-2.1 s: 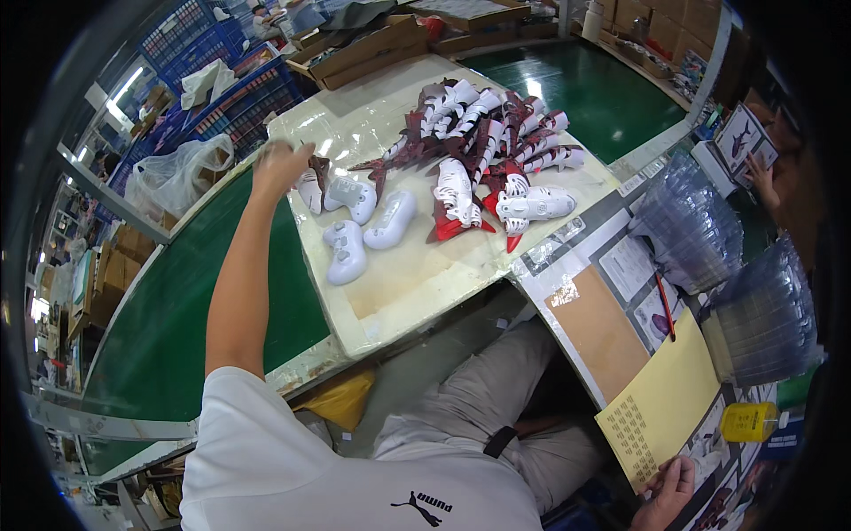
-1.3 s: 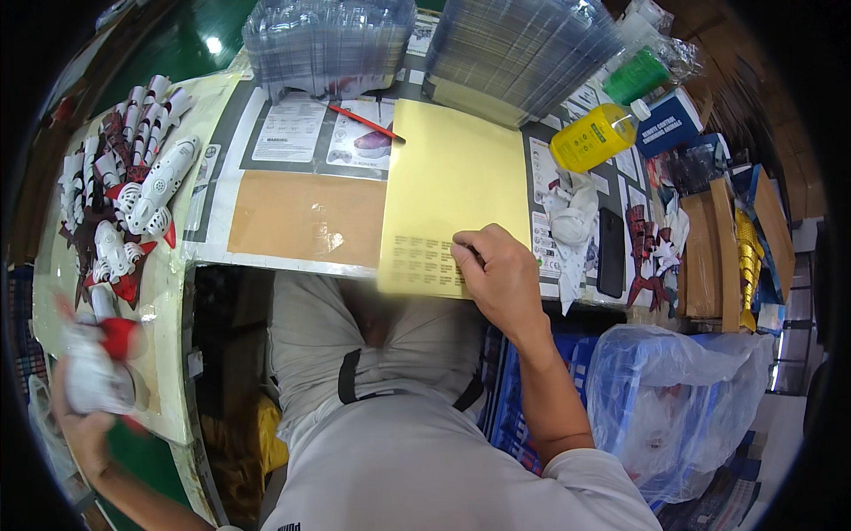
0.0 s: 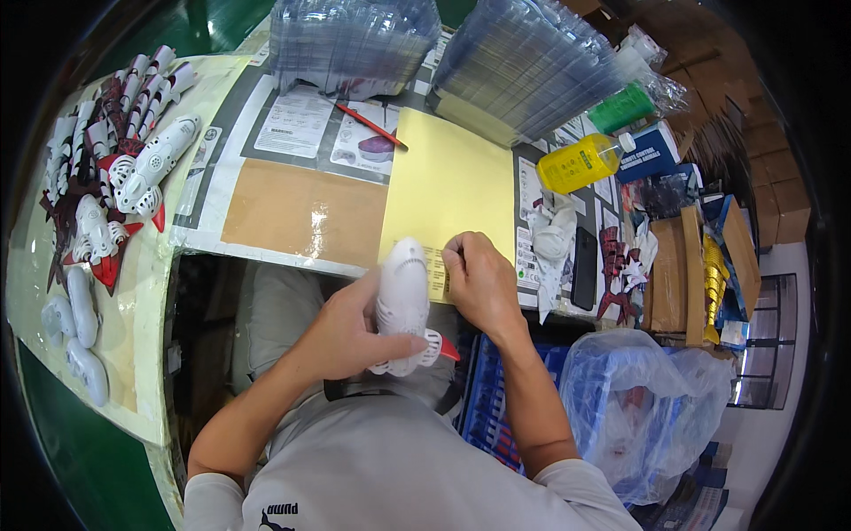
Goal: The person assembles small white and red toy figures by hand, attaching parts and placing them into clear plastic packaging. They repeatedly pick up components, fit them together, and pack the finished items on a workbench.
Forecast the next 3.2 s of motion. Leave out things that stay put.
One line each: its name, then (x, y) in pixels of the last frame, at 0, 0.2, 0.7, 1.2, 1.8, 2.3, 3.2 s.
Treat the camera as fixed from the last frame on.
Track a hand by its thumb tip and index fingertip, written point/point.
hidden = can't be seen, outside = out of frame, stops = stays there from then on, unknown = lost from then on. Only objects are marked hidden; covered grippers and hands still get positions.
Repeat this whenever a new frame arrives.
white and red toy shark head and body: (403, 308) (400, 301) (401, 305) (401, 305) (403, 306) (403, 308) (317, 314)
left hand: (420, 346)/(409, 277) (419, 337)/(407, 274) (422, 342)/(409, 278) (418, 342)/(406, 278) (416, 344)/(407, 268) (416, 348)/(405, 267) (315, 355)/(333, 263)
right hand: (450, 251)/(456, 252) (456, 253)/(462, 252) (450, 255)/(454, 253) (459, 254)/(461, 255) (427, 269)/(424, 272) (425, 272)/(420, 271) (377, 40)/(386, 33)

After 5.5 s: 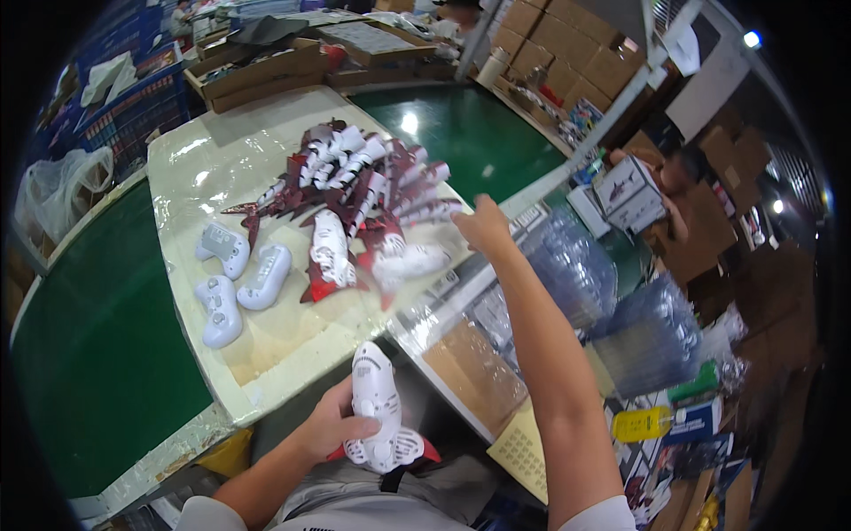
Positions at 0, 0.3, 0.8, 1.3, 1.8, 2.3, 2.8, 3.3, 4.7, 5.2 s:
white and red toy shark head and body: (378, 409) (371, 405) (338, 306) (405, 367) (416, 381) (417, 435) (417, 361) (390, 458) (528, 329) (509, 351)
white and dark red toy shark tail: hidden (423, 202) (566, 367) (488, 441) (486, 432) (509, 440) (504, 270) (485, 455) (516, 298) (532, 320)
clear plastic blister tray: (489, 342) (489, 342) (489, 342) (489, 342) (489, 342) (489, 342) (489, 342) (489, 342) (496, 352) (492, 364)
left hand: (380, 429)/(390, 373) (366, 421)/(384, 367) (296, 295)/(350, 274) (390, 387)/(415, 326) (428, 421)/(424, 333) (402, 470)/(441, 395) (440, 442)/(445, 332) (433, 498)/(472, 435) (473, 368)/(464, 331) (487, 388)/(490, 345)
right hand: (452, 216)/(468, 203) (456, 185)/(458, 188) (542, 361)/(581, 305) (462, 459)/(484, 411) (460, 444)/(480, 410) (485, 453)/(501, 416) (521, 499)/(526, 488) (492, 472)/(492, 439) (535, 352)/(550, 316) (514, 372)/(523, 350)

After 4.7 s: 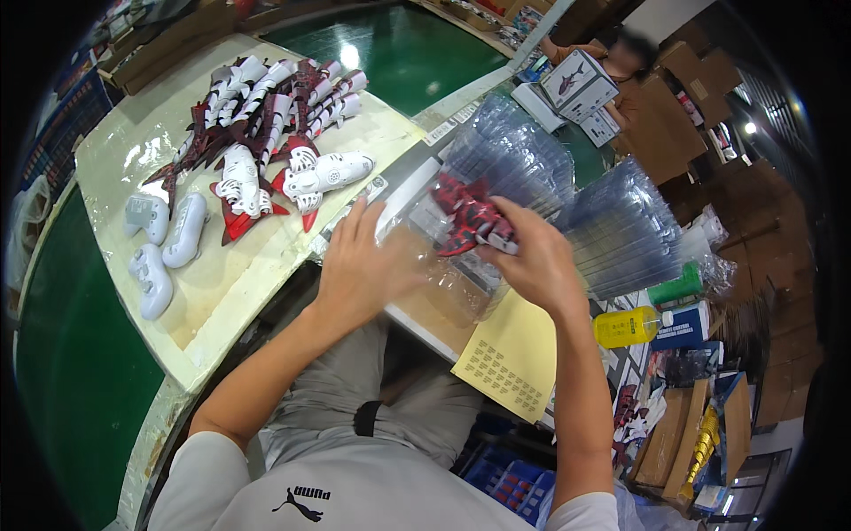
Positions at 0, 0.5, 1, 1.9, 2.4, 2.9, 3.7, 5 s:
white and red toy shark head and body: (476, 228) (458, 254) (464, 258) (481, 266) stops
white and dark red toy shark tail: (452, 192) (474, 215) (413, 249) (428, 250) (428, 250) (428, 250) (428, 250) hidden
clear plastic blister lid: hidden hidden (645, 221) (652, 218) (654, 226) (462, 242) (459, 258) (459, 258)
white remote controller: (185, 230) (185, 230) (185, 230) (185, 230) (185, 230) (185, 230) (195, 215) (532, 237)
left hand: (418, 279)/(400, 239) (431, 298)/(424, 247) (389, 268)/(411, 244) (608, 234)/(635, 234) (608, 245)/(637, 238) (430, 174)/(418, 146) (210, 226)/(187, 200) (529, 266)/(516, 222)
right hand: (486, 251)/(498, 209) (464, 277)/(470, 251) (484, 288)/(499, 267) (643, 209)/(639, 225) (687, 218)/(681, 217) (532, 205)/(509, 222) (580, 227)/(566, 213) (549, 318)/(535, 316)

